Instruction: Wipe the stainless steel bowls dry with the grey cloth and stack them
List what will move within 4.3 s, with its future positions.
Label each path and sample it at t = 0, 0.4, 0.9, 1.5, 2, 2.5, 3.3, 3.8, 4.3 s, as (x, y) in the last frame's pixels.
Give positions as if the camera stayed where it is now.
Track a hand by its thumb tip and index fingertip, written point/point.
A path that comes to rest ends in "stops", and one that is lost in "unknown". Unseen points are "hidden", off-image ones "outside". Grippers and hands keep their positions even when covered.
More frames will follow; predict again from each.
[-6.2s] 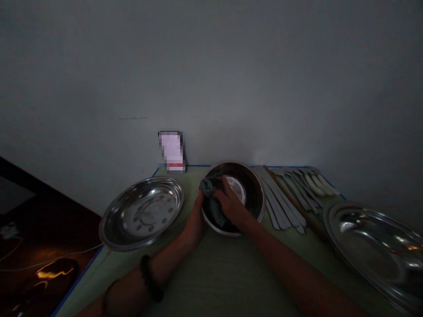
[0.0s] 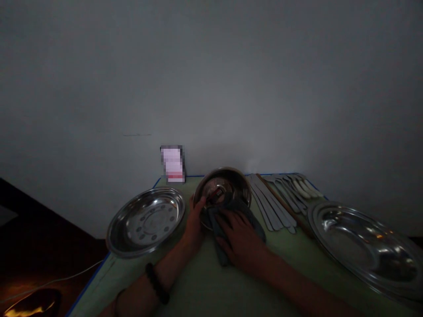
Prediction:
right hand: (217, 238)/(214, 216) (217, 227)/(215, 212) stops

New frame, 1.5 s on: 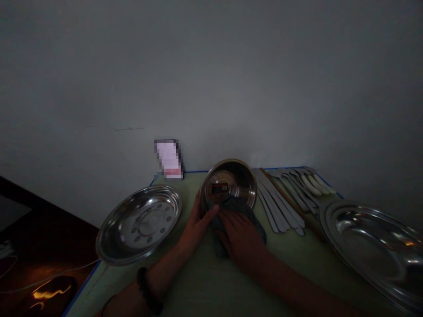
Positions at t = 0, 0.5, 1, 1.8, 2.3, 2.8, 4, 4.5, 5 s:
left hand: (215, 204)/(209, 185) (216, 202)/(210, 189) (218, 209)/(212, 193) (221, 207)/(215, 194) (211, 196)/(211, 192) (219, 201)/(215, 191) (223, 210)/(216, 192) (226, 219)/(221, 201) (220, 208)/(217, 195)

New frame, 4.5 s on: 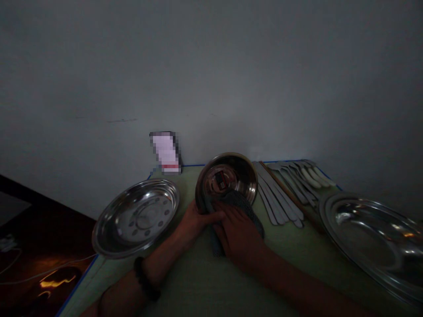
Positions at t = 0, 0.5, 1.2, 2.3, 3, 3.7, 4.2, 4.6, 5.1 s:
left hand: (224, 212)/(218, 194) (218, 202)/(214, 189) (217, 204)/(214, 191) (216, 196)/(211, 185) (218, 197)/(212, 186) (223, 202)/(214, 185) (216, 197)/(212, 187) (225, 206)/(216, 185) (218, 200)/(213, 186)

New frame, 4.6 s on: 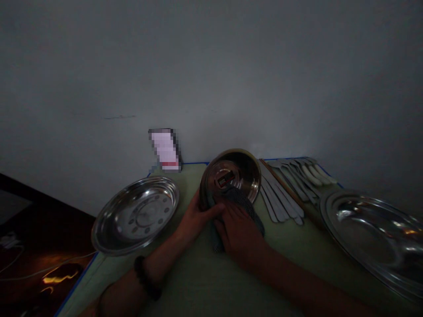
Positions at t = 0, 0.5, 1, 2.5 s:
small deep stainless steel bowl: (230, 183) (228, 183) (227, 183) (222, 186)
left hand: (225, 204)/(216, 182) (218, 198)/(213, 183) (211, 191)/(212, 183) (203, 186)/(208, 181)

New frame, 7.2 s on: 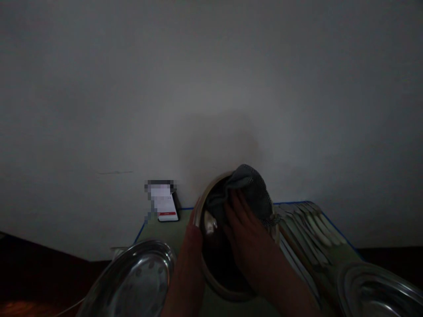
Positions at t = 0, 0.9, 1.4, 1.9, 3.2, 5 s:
small deep stainless steel bowl: hidden (235, 235) (246, 239) (212, 213) (230, 227) (226, 240)
grey cloth: (241, 198) (231, 214) (240, 211) (236, 219) (229, 220) (242, 218)
right hand: (228, 225)/(222, 197) (225, 228)/(228, 199) (223, 226)/(220, 207) (231, 241)/(220, 243) (232, 219)/(236, 206) (261, 205)/(261, 193)

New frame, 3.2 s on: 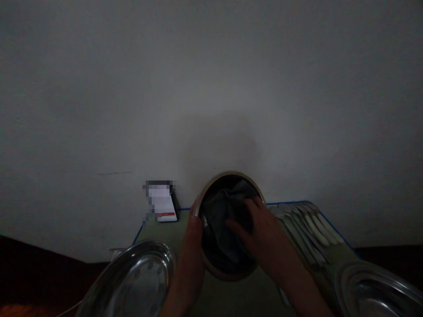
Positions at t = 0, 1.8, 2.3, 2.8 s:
small deep stainless steel bowl: (229, 226) (225, 239) (231, 248) hidden
grey cloth: (228, 220) (241, 218) (254, 199) (241, 210)
left hand: (195, 213)/(206, 199) (204, 213)/(213, 199) (208, 217)/(216, 205) unknown
right hand: (231, 219)/(235, 206) (260, 204)/(259, 193) (261, 201)/(265, 198) (240, 213)/(241, 202)

